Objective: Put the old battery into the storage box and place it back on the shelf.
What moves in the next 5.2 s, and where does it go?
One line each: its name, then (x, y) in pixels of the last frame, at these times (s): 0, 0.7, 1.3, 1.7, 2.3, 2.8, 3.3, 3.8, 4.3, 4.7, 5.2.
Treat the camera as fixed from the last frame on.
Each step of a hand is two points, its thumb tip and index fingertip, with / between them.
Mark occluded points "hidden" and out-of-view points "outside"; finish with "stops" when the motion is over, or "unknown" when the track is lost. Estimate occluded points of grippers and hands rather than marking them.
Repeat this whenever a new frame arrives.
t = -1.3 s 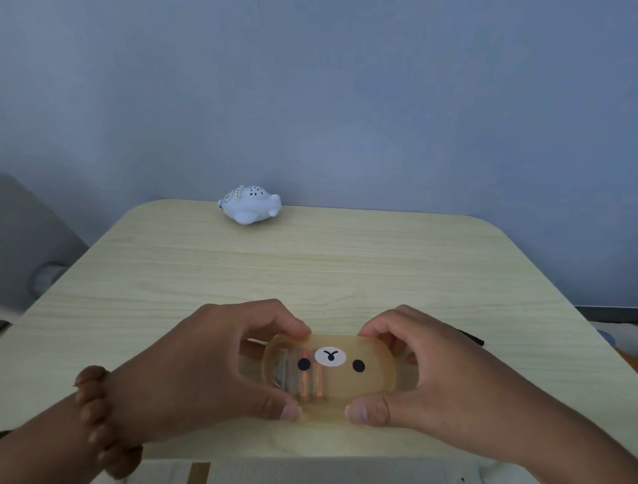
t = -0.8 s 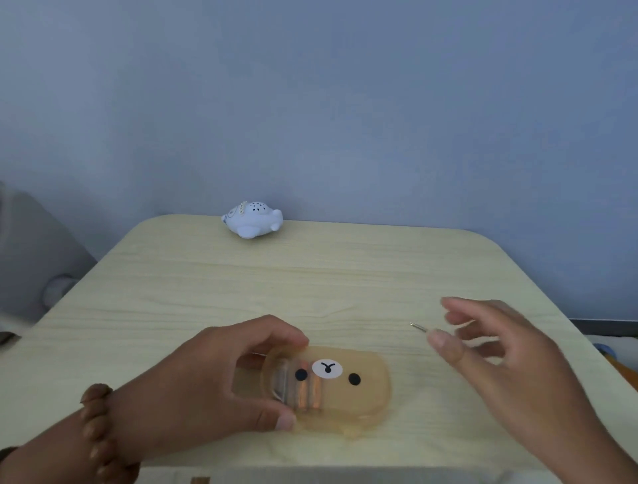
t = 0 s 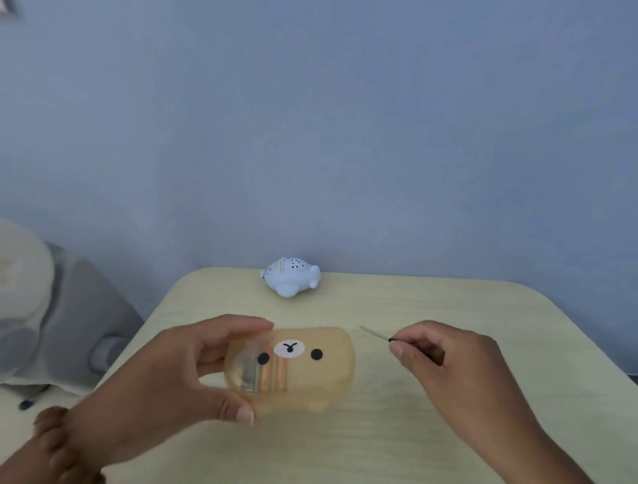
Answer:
translucent yellow bear-face storage box: (290, 368) outside hidden hidden hidden hidden hidden hidden hidden hidden hidden
small black-handled screwdriver: (393, 340) outside hidden hidden hidden hidden hidden hidden hidden hidden hidden
left hand: (252, 444)/(274, 336) outside unknown
right hand: (395, 350)/(394, 356) outside unknown

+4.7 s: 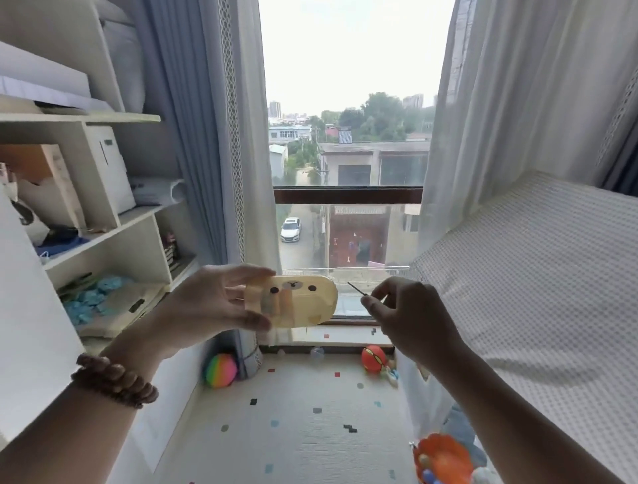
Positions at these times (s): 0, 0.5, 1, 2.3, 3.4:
translucent yellow bear-face storage box: (291, 301) (242, 246) (217, 206) (142, 197) (132, 211)
small black-handled screwdriver: (366, 295) (296, 242) (258, 206) (160, 194) (144, 206)
left hand: (266, 334)/(275, 275) (226, 263)/(232, 233) (211, 217)/(210, 197) (153, 203)/(130, 195) (130, 214)/(113, 207)
right hand: (363, 297)/(371, 304) (293, 244)/(298, 248) (257, 207)/(260, 210) (159, 191)/(159, 195) (143, 203)/(145, 207)

